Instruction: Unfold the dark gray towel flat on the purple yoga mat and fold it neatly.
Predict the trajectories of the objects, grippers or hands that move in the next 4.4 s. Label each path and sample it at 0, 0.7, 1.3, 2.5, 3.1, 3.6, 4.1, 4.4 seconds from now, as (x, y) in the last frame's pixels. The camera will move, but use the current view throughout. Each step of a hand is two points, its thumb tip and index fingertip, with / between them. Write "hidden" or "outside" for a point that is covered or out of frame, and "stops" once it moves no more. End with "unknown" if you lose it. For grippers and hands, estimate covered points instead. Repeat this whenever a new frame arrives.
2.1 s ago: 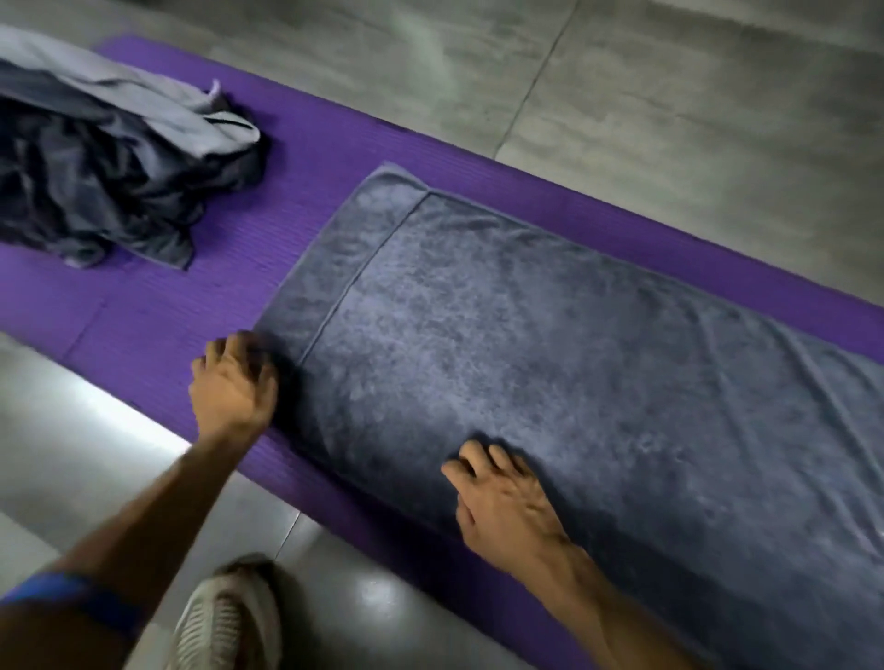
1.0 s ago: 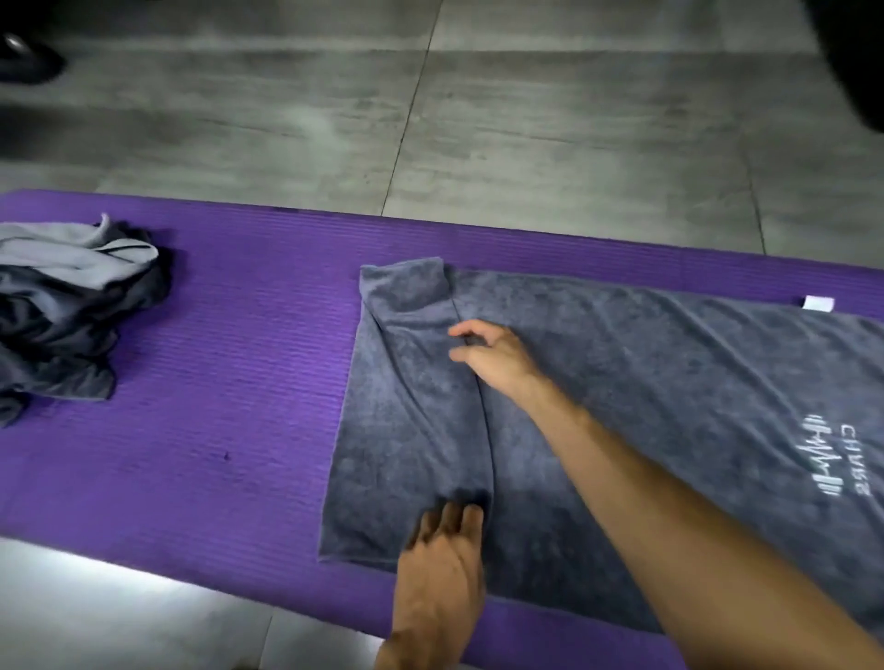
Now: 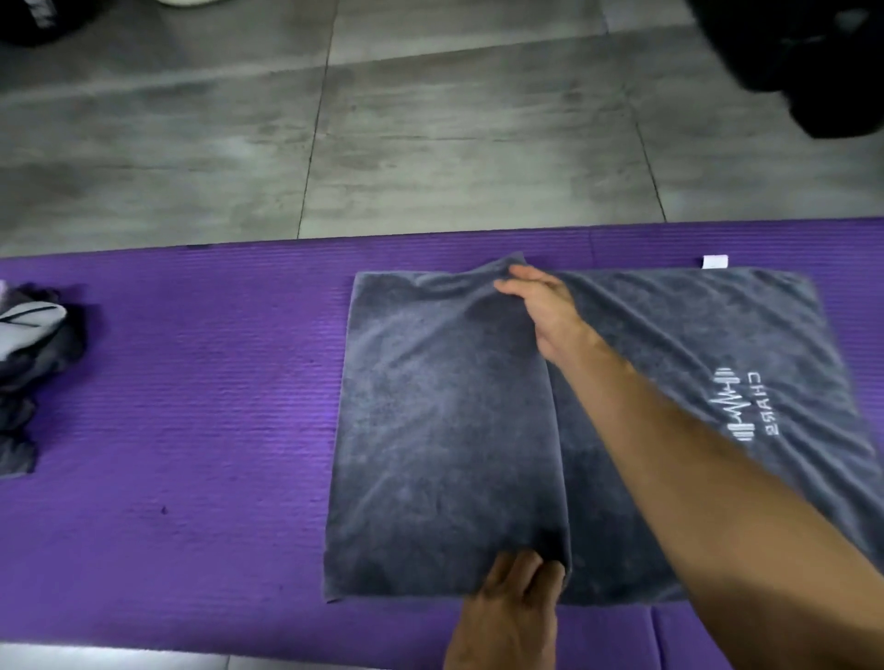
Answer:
dark gray towel with white logo: (580, 435) (592, 426) (513, 436) (451, 444) (462, 451) (459, 455) (493, 460) (504, 464)
left hand: (543, 581)/(555, 576) (384, 541)/(380, 547) (377, 558)/(347, 541) (424, 554)/(423, 536) (456, 635)/(454, 565) (413, 606)/(423, 600) (576, 600)/(577, 591) (680, 651)/(682, 622)
right hand: (487, 287)/(499, 273) (401, 432)/(398, 394) (352, 329)/(377, 293) (418, 649)/(397, 613) (583, 529)/(579, 500) (409, 311)/(423, 297) (614, 311)/(592, 282) (646, 324)/(626, 296)

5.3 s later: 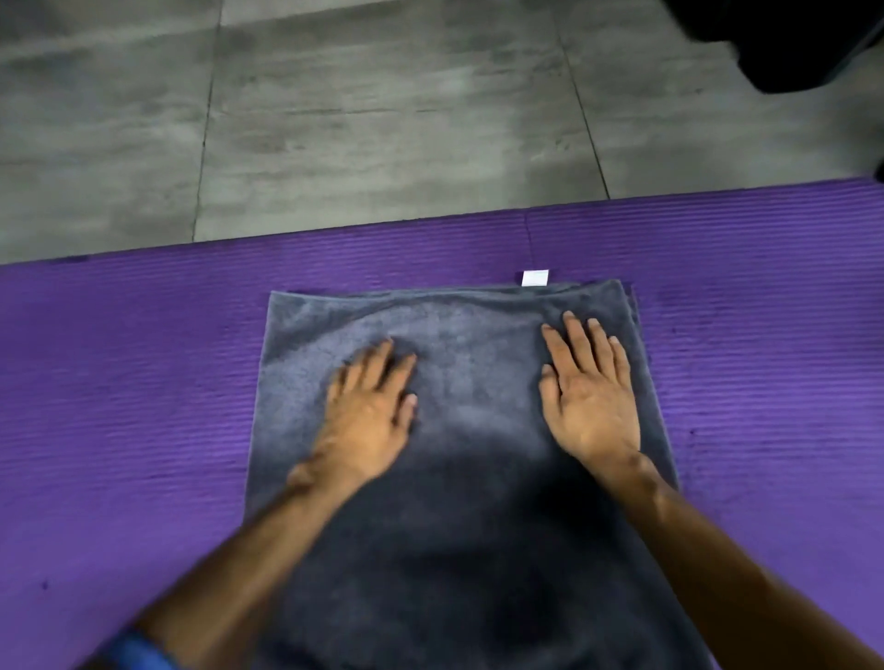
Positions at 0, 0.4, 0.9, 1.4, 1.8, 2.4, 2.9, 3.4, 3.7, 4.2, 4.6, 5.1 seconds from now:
dark gray towel with white logo: (467, 477) (453, 456) (456, 481) (455, 494) (460, 496) (454, 469) (451, 474) (449, 497) (447, 498) (453, 525) (438, 504) (449, 463)
left hand: (402, 386)/(396, 350) (361, 336)/(340, 293) (375, 383)/(355, 341) outside/(297, 623) (286, 633)/(289, 580) (309, 347)/(288, 307) (294, 566)/(285, 521) (281, 652)/(270, 601) outside/(252, 646) outside (197, 570)/(227, 572) (261, 624)/(293, 547)
right hand: (547, 370)/(552, 329) (524, 363)/(558, 313) (511, 358)/(556, 299) (461, 556)/(471, 490) (407, 518)/(420, 460) (394, 448)/(410, 391) (384, 455)/(404, 389) (460, 578)/(462, 507) (628, 625)/(683, 577) outside (693, 541)/(664, 547) (634, 597)/(618, 548)

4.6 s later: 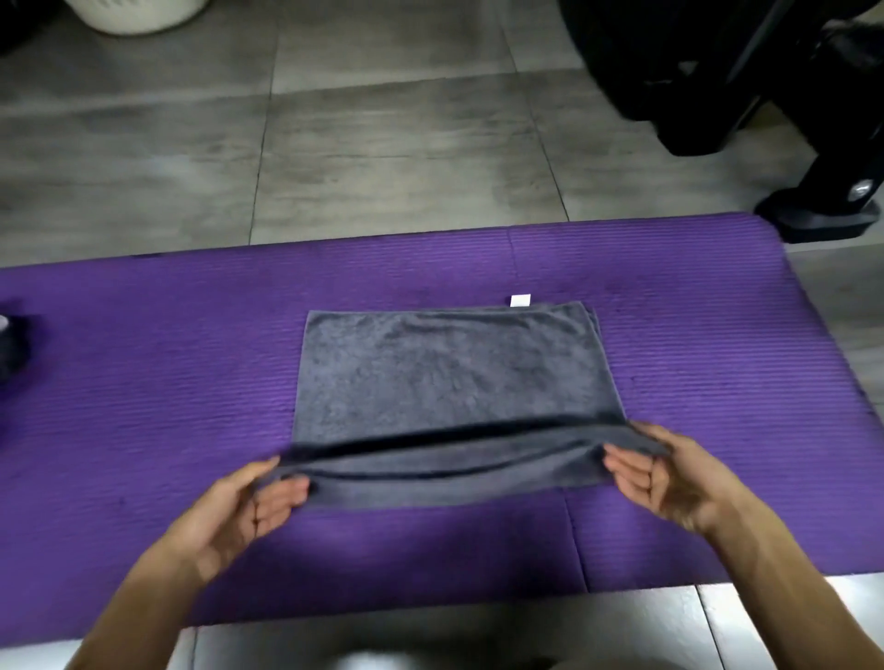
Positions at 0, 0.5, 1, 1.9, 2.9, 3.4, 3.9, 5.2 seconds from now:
dark gray towel with white logo: (453, 407) (456, 398) (461, 466) (468, 464) (465, 426) (464, 430) (460, 428) (542, 419)
left hand: (275, 457)/(295, 462) (309, 523)/(333, 468) (313, 543)/(318, 532) (302, 464)/(307, 464) (374, 412)/(367, 384) (389, 407)/(371, 371) (345, 469)/(328, 440) (479, 523)/(462, 462)
right hand: (627, 426)/(610, 436) (594, 488)/(583, 457) (621, 528)/(608, 500) (619, 451)/(620, 439) (556, 382)/(555, 359) (531, 401)/(549, 363) (527, 397)/(546, 357) (606, 418)/(604, 380)

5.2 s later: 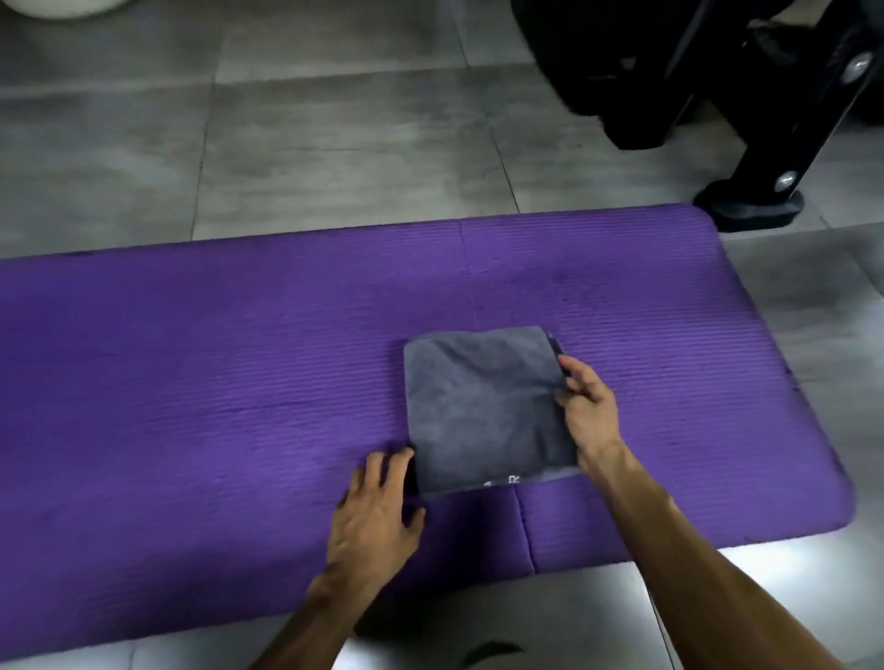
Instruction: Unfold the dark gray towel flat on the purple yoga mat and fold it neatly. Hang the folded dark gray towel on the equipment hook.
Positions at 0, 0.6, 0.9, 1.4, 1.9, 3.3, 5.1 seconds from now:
dark gray towel with white logo: (489, 407) (495, 453) (496, 454) (489, 449) (491, 443) (408, 485) hidden
left hand: (427, 513)/(410, 453) (445, 573)/(440, 513) (429, 522)/(437, 430) (440, 441)/(429, 384) (461, 499)/(441, 454) (316, 443)/(307, 442) unknown
right hand: (552, 403)/(550, 367) (549, 429)/(538, 391) (523, 394)/(518, 369) (489, 429)/(491, 389) (481, 403)/(495, 359) (471, 421)/(474, 412) unknown

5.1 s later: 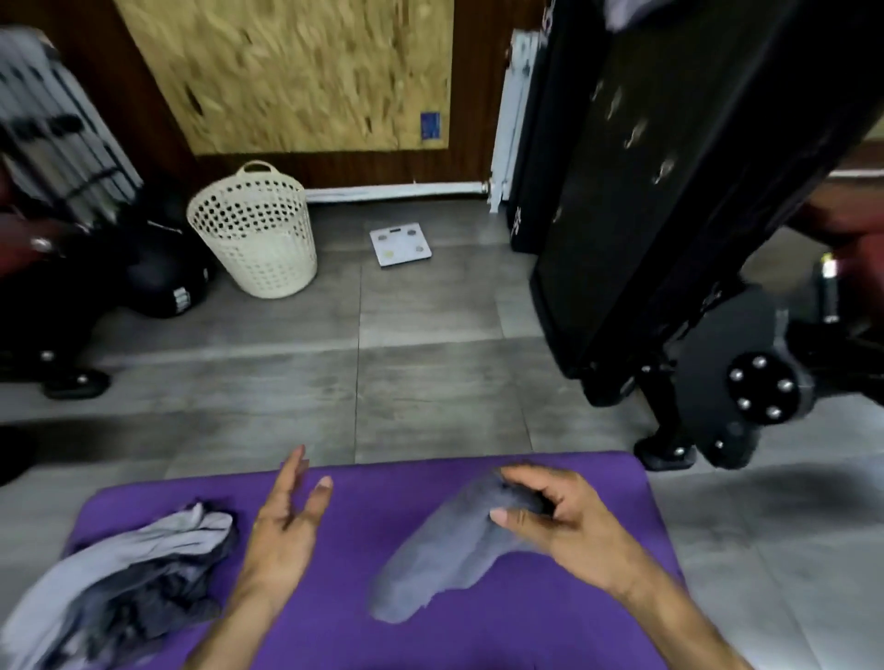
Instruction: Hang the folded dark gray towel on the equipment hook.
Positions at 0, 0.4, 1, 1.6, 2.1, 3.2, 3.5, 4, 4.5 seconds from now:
dark gray towel with white logo: (456, 546) (487, 650) hidden outside outside outside outside stops
left hand: (327, 479)/(306, 444) (306, 347)/(270, 252) (441, 101)/(428, 30) outside outside outside outside outside outside
right hand: (499, 515)/(487, 492) outside/(578, 440) unknown

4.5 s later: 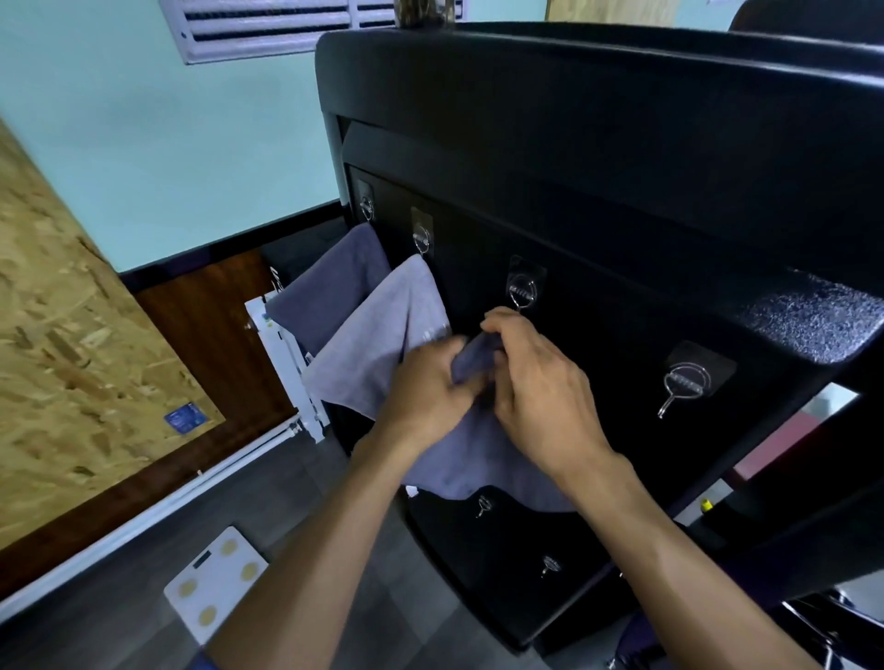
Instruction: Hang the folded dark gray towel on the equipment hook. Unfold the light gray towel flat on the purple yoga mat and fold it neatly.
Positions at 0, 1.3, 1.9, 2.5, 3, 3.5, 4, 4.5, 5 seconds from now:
dark gray towel with white logo: (481, 445) (494, 427) hidden hidden hidden hidden hidden hidden hidden
left hand: (477, 376)/(475, 381) outside unknown
right hand: (499, 362)/(486, 320) outside unknown

